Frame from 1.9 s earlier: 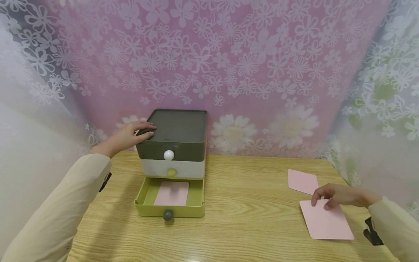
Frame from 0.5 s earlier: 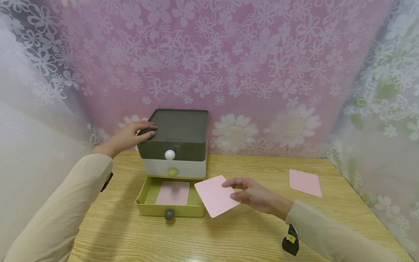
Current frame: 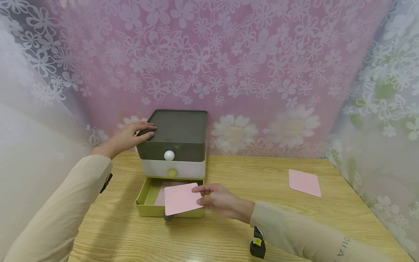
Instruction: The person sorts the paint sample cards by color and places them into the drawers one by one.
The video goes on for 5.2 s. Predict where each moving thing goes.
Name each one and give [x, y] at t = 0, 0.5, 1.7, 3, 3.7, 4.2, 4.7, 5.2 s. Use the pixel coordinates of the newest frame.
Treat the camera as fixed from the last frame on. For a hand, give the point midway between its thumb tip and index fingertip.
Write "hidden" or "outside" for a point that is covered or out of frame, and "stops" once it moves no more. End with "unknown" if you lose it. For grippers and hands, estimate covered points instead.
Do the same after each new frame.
pink paint sample card: [183, 199] [174, 191] [170, 193] stops
right hand: [199, 196] [188, 190] [185, 194] [256, 175] [296, 172] [303, 177] [304, 179] [305, 180]

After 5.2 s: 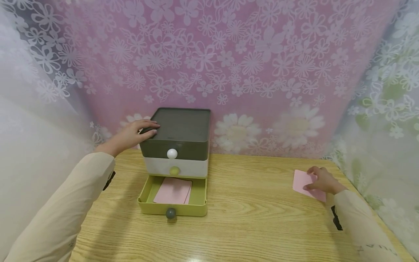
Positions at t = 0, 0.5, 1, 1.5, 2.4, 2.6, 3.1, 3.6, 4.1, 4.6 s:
pink paint sample card: [309, 186] [310, 189] [309, 195] [295, 185] [231, 192] [215, 194] [183, 196] [176, 191] [172, 191] [172, 191]
right hand: [309, 180] [315, 184] [319, 187] [307, 180] [247, 187] [232, 191] [201, 196] [191, 191] stops

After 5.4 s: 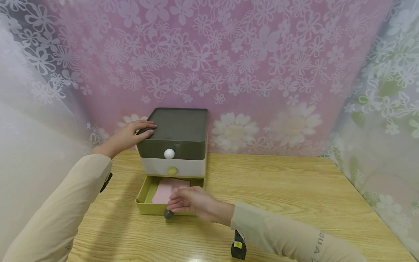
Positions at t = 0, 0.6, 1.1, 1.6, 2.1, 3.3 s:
yellow-green drawer with dark knob: [171, 197] [171, 197] [171, 197] [171, 193] [174, 184] [176, 181]
right hand: [177, 196] [173, 217] [171, 216] [172, 209] [177, 191] [212, 186]

